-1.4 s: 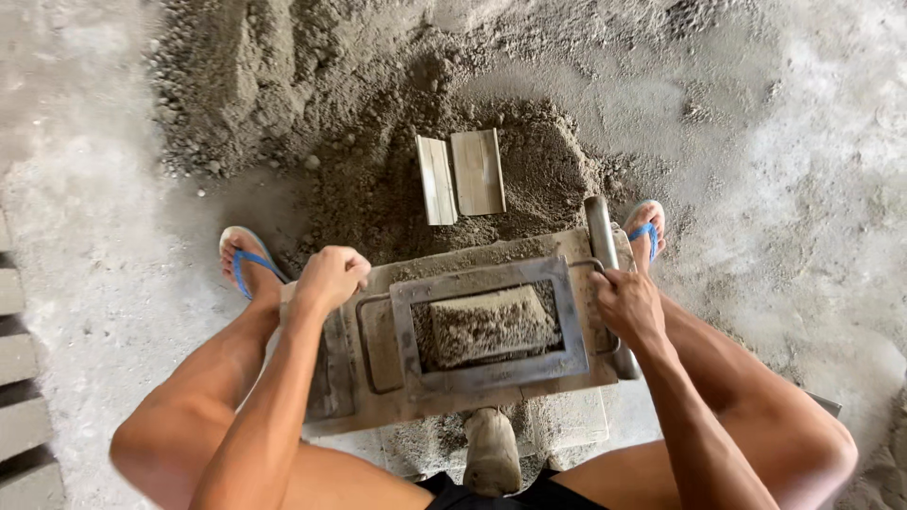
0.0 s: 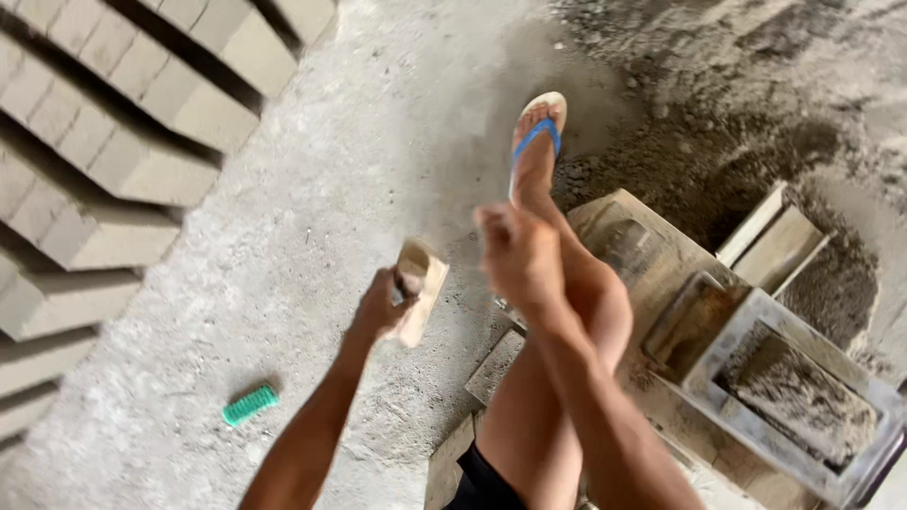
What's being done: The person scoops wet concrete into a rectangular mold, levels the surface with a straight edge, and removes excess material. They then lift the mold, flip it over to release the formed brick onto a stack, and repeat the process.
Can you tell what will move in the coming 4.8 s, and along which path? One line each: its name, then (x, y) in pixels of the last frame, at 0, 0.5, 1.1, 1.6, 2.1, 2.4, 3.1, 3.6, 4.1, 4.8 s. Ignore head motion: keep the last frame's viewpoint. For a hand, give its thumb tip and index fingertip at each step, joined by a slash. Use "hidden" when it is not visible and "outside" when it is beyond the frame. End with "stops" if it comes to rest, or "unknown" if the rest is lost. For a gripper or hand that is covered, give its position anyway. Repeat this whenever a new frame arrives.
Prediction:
wooden press block with handle: (415, 290) (882, 376) (873, 426) (827, 396) (776, 394) (787, 382) (767, 383) (780, 386) (815, 404) (804, 344)
steel pipe: (846, 452) (846, 452) (849, 450) outside outside (791, 461) (866, 459) (712, 431) (814, 459) (805, 412)
left hand: (419, 311)/(406, 292) (898, 416)/outside (886, 484)/outside (833, 462)/(865, 416) (710, 413)/(764, 337) (705, 397)/(759, 333) (702, 398)/(752, 332) (707, 397)/(759, 336) (802, 449)/(826, 402) (746, 369)/(807, 325)
right hand: (496, 232)/(486, 238) outside (864, 443)/(876, 456) outside outside (889, 475)/(824, 475) outside (833, 455)/(781, 465) outside/(892, 508) (846, 426)/(886, 384)

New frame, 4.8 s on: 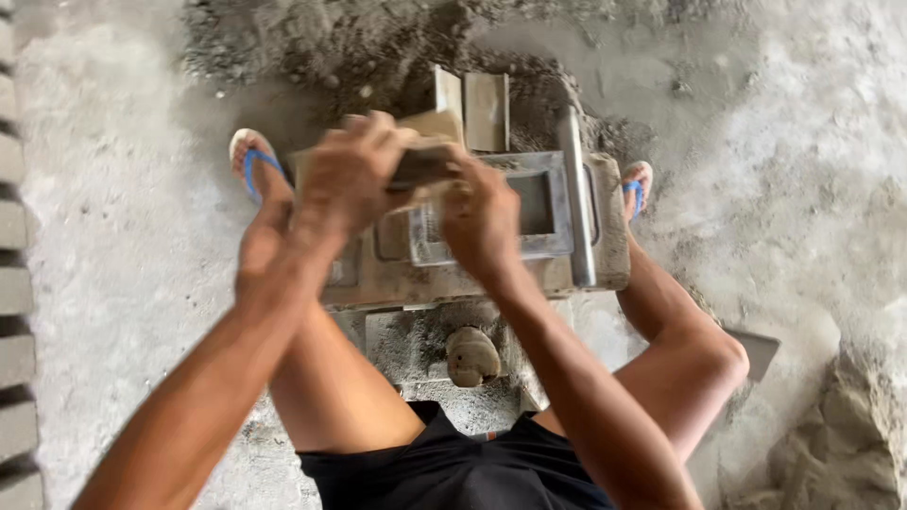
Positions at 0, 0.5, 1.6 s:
wooden press block with handle: (397, 164) (229, 374) hidden
left hand: (412, 206)/(404, 149) (260, 376)/(229, 361) (499, 222)/(501, 179)
right hand: (446, 195)/(439, 152) (249, 376)/(248, 345) (522, 188)/(525, 150)

